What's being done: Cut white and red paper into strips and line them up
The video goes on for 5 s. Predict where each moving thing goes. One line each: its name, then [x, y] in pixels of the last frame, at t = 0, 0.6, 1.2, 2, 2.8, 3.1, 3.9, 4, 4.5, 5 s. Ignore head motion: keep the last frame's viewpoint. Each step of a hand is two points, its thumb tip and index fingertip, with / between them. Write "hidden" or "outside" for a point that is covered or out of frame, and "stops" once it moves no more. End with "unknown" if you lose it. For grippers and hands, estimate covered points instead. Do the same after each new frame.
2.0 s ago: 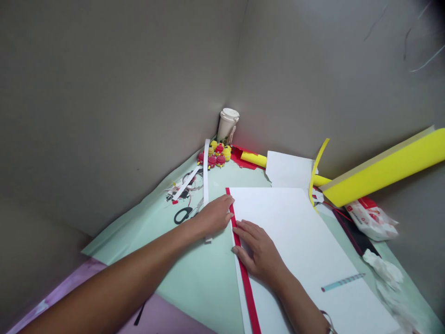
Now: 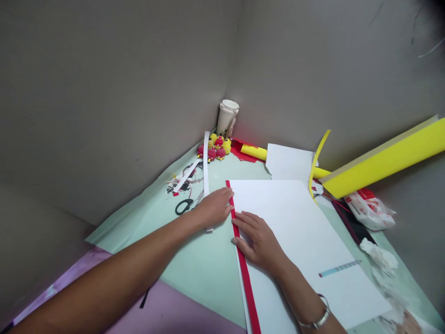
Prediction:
right hand: [236, 239]/[232, 220] [236, 240]/[231, 220] [236, 240]/[232, 220] [236, 240]/[233, 220] [236, 240]/[232, 220] [236, 240]/[232, 220] [240, 236]/[235, 221] [244, 228]/[239, 218] [217, 208]/[212, 207] [337, 264]/[325, 260]

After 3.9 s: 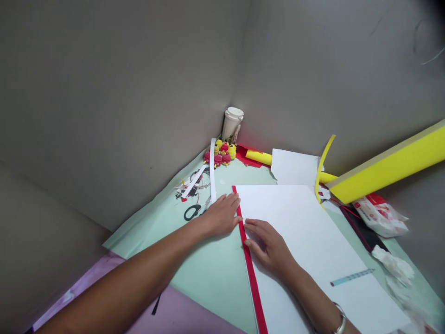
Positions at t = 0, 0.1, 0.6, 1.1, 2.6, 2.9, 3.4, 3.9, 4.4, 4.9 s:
light blue pencil: [352, 277] [352, 277] [352, 277] hidden [257, 194] [249, 197] [248, 196] [249, 195] [258, 193] [256, 193]
right hand: [249, 242]/[244, 226] [253, 234]/[248, 224] [227, 214]/[222, 212] [350, 272]/[336, 268] [247, 188]/[241, 184] [240, 192]/[234, 187] [240, 193]/[233, 187] [243, 190]/[237, 183] [247, 189]/[243, 187] [245, 188]/[240, 188]

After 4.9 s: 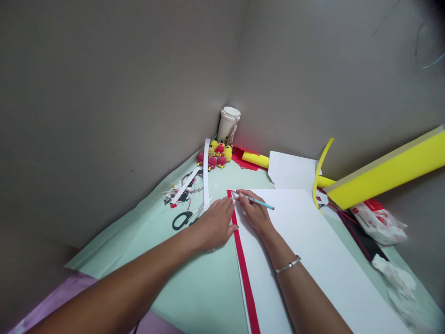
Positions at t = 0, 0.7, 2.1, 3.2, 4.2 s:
light blue pencil: [254, 200] [242, 205] [255, 199] stops

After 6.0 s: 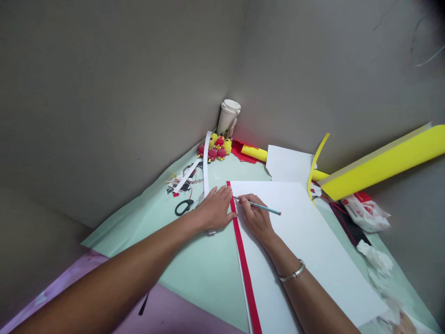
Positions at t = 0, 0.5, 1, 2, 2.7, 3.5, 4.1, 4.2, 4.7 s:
light blue pencil: [257, 205] [259, 212] [262, 218] [267, 229] [260, 263] [252, 279] stops
right hand: [245, 199]/[238, 201] [247, 204]/[240, 208] [248, 209]/[241, 212] [251, 218]/[244, 223] [250, 246]/[245, 240] [244, 265]/[240, 257] [245, 264]/[240, 260] stops

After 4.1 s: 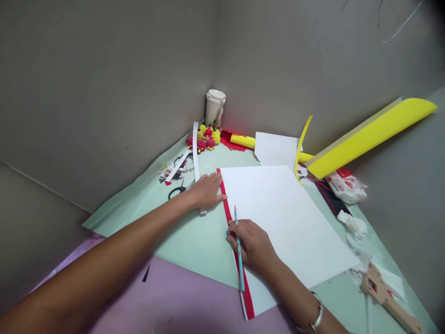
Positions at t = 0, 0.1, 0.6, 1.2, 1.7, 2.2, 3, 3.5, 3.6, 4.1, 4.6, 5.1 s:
light blue pencil: [239, 248] [239, 248] [239, 247] [239, 247] [241, 246] [242, 246] [243, 248] [242, 248] [242, 248] [267, 222] [254, 207] [252, 206]
left hand: [226, 197]/[225, 179] [226, 197]/[224, 179] [225, 196]/[223, 183] [226, 196]/[224, 199] [230, 212]/[224, 206] [228, 218]/[227, 206] [232, 226]/[229, 207] [234, 233]/[228, 207] stops
right hand: [232, 237]/[228, 234] [233, 236]/[228, 234] [233, 236]/[228, 234] [233, 236]/[228, 234] [240, 238]/[229, 231] [239, 238]/[230, 227] [239, 244]/[230, 229] [237, 244]/[231, 228] [237, 243]/[231, 228] [252, 212]/[240, 210] [241, 197]/[233, 199] [240, 198]/[232, 200]

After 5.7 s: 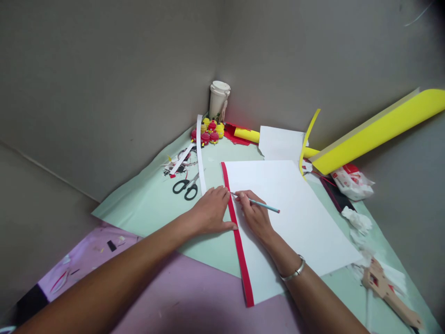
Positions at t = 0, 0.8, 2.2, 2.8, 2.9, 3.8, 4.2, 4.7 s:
red paper strip: [232, 212] [232, 213] [233, 212] [233, 212] [233, 213] [233, 213] [233, 213] [230, 199]
light blue pencil: [255, 202] [261, 218] [274, 253] [282, 272] [284, 274] [274, 303] [264, 309] [252, 290]
large white paper sheet: [283, 216] [283, 216] [283, 216] [283, 216] [283, 216] [283, 216] [283, 217] [277, 203]
left hand: [237, 226]/[232, 199] [237, 227]/[232, 201] [238, 226]/[232, 203] [238, 226]/[232, 200] [237, 226]/[231, 201] [237, 227]/[233, 199] [237, 226]/[233, 200] [232, 210]/[228, 187]
right hand: [243, 194]/[235, 196] [246, 207]/[238, 212] [254, 236]/[245, 241] [259, 250]/[248, 256] [259, 252]/[249, 257] [263, 303]/[256, 285] [258, 298]/[246, 289] [250, 263]/[238, 261]

